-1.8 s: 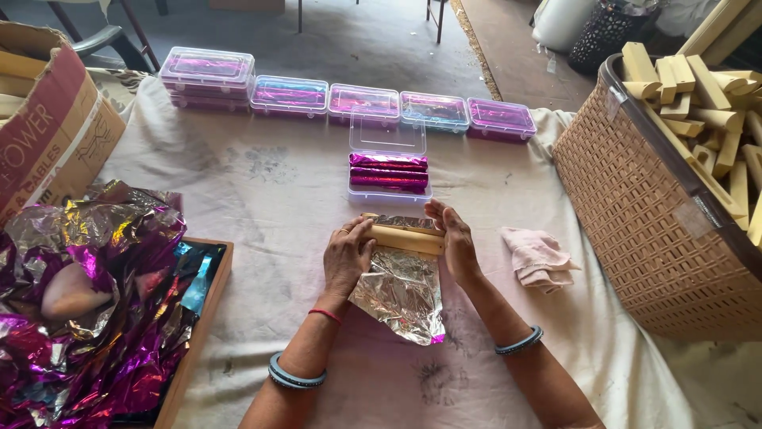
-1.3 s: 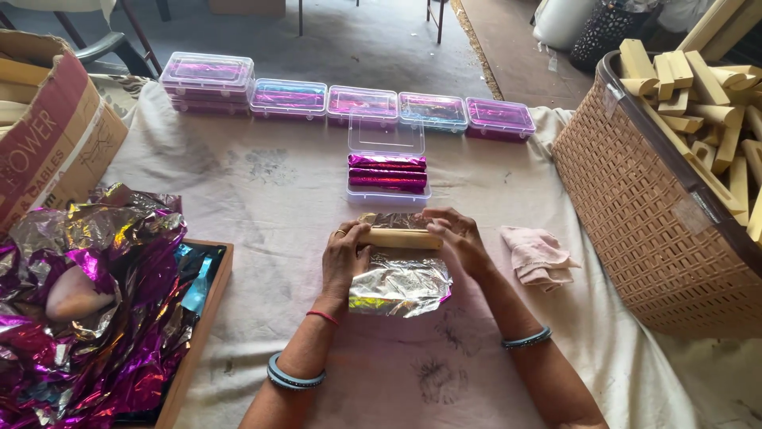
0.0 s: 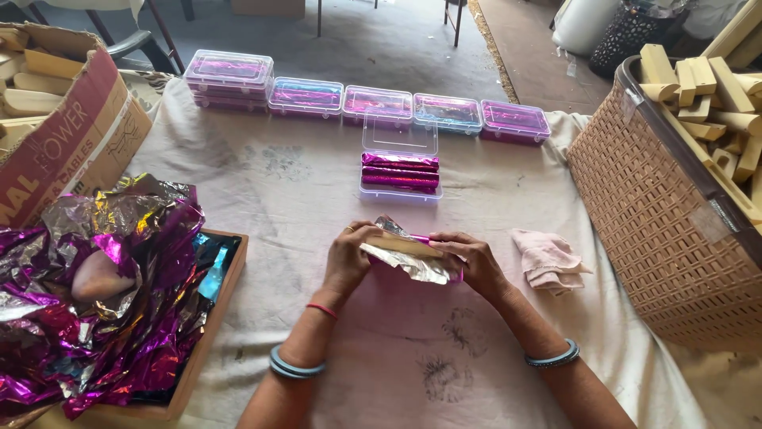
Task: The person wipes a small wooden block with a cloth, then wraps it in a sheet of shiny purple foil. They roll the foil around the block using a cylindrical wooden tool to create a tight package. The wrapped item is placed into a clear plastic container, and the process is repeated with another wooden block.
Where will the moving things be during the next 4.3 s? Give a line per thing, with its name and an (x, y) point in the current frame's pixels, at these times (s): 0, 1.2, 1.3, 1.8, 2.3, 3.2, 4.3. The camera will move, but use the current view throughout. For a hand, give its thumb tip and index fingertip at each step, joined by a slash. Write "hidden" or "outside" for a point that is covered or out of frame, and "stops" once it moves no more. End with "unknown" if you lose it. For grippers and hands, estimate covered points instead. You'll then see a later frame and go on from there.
purple and silver foil sheet: (411, 259) (418, 266) (408, 287) (417, 255) (409, 286) (410, 252) (407, 254)
left hand: (368, 246)/(378, 231) (389, 282)/(394, 278) (368, 334)/(372, 331) (382, 250)/(392, 204) (376, 258)/(387, 231) (375, 249)/(374, 244) (376, 259)/(381, 240)
right hand: (440, 254)/(429, 242) (439, 261)/(434, 251) (441, 262)/(433, 249) (441, 261)/(432, 251) (439, 269)/(432, 259) (437, 261)/(432, 260) (474, 226)/(450, 214)

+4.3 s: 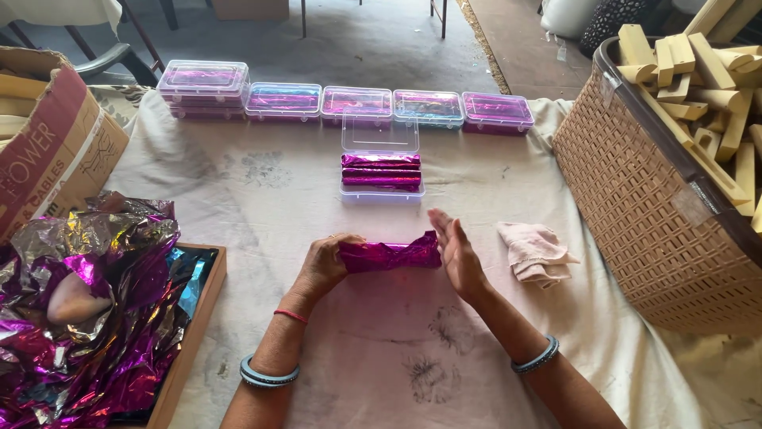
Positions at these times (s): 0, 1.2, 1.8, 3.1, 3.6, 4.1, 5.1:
purple and silver foil sheet: (391, 254) (392, 286) (394, 271) (394, 263) (391, 263) (398, 271) (397, 269)
right hand: (455, 222)/(434, 210) (417, 259)/(413, 240) (419, 265)/(415, 239) (416, 262)/(415, 240) (418, 258)/(416, 241) (417, 265)/(416, 247) (445, 232)/(432, 208)

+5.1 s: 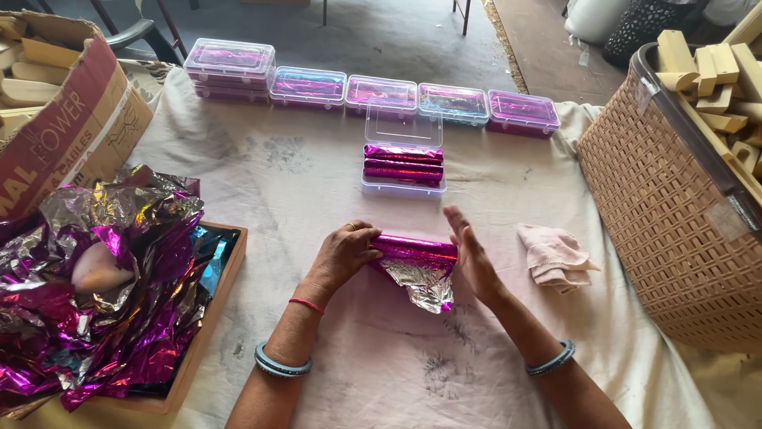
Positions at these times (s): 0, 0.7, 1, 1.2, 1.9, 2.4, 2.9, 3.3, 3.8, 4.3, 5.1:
left hand: (382, 255)/(380, 232) (379, 258)/(379, 232) (384, 253)/(382, 231) (383, 256)/(381, 237) (383, 257)/(381, 238) (379, 260)/(383, 241) (381, 256)/(384, 241) (380, 260)/(385, 242) (382, 264)/(380, 245) (386, 267)/(386, 246) (385, 272)/(386, 249)
right hand: (469, 230)/(456, 205) (439, 266)/(438, 247) (438, 263)/(437, 243) (438, 263)/(437, 243) (435, 268)/(433, 250) (434, 265)/(429, 246) (429, 271)/(427, 247) (433, 265)/(429, 246) (430, 272)/(429, 252) (434, 275)/(429, 253) (428, 280)/(426, 259)

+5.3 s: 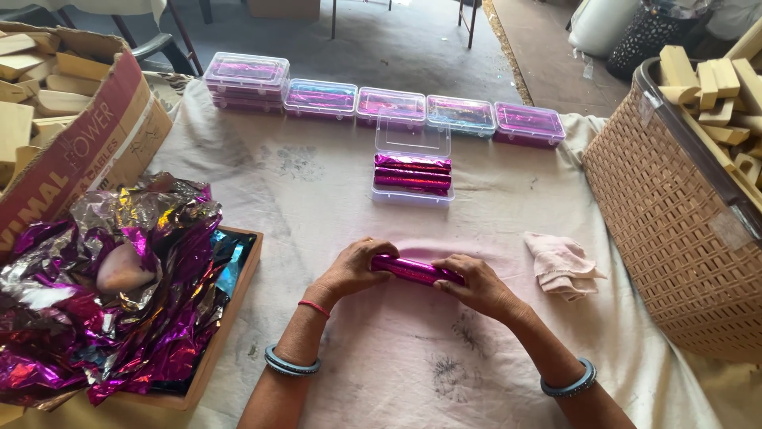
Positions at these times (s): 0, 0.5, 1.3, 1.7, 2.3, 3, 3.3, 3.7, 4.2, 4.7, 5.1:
purple and silver foil sheet: (417, 271) (426, 266) (417, 184) stops
left hand: (391, 279)/(395, 256) (386, 248)/(382, 219) (385, 246)/(386, 226) (387, 246)/(389, 226) (397, 199)/(384, 175) (372, 194)/(364, 181) (378, 204)/(368, 180) (361, 185)/(358, 175) (374, 198)/(378, 178) stops
right hand: (434, 286)/(432, 266) (449, 281)/(442, 264) (435, 198)/(431, 183) (431, 200)/(427, 185) (451, 191)/(448, 183) (454, 160)/(457, 154) (456, 140)/(452, 143) (470, 152)/(455, 163) (446, 187)/(446, 176) (445, 189)/(448, 189) (447, 190)/(446, 184)

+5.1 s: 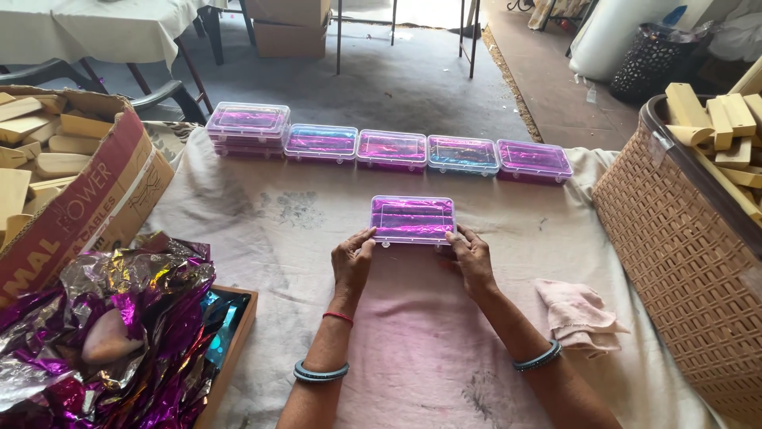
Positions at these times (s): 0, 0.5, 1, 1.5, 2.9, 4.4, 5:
purple and silver foil sheet: (412, 232) (413, 230) (415, 230) (392, 177) (321, 129) hidden hidden
clear plastic container with hinged lid: (412, 220) (412, 221) (415, 221) (385, 170) (310, 124) (310, 135) (310, 135)
pale pink cloth: (580, 316) (580, 316) (580, 316) (580, 316) (580, 316) (576, 324) (573, 329)
left hand: (369, 240)/(373, 227) (384, 245)/(377, 226) (385, 243)/(376, 225) (363, 233)/(360, 226) (377, 235)/(378, 235) outside outside/(480, 428)
right hand: (448, 234)/(448, 225) (449, 235)/(453, 222) (451, 235)/(454, 223) (432, 184)/(436, 175) (353, 128)/(354, 134) (587, 339)/(578, 321) (591, 346)/(599, 323)

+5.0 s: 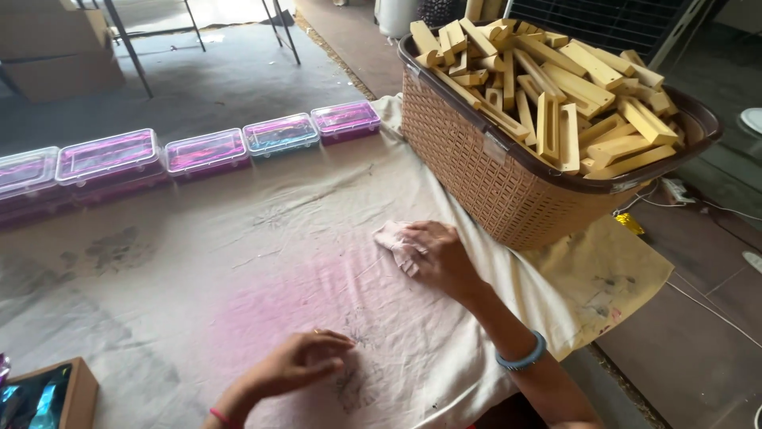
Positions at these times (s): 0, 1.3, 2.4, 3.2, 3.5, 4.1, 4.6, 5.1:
pale pink cloth: (399, 244) (413, 252) (413, 252) (413, 252) (413, 252) (285, 255) (272, 312) (266, 311)
grooved wooden block: hidden hidden hidden (280, 280) (271, 293) (277, 293) (277, 287) (274, 274)
left hand: (339, 364)/(350, 349) (329, 327)/(336, 320) (325, 326)/(332, 319) (264, 289)/(293, 281) (255, 293)/(269, 276) (265, 286)/(284, 280) (261, 286)/(279, 273) (259, 287)/(277, 273)
right hand: (410, 250)/(410, 231) (508, 93)/(512, 65) (502, 104)/(496, 85) (308, 305)/(310, 295) (338, 282)/(341, 258) (302, 264)/(291, 261) (284, 322)/(275, 319) (284, 320)/(272, 318)

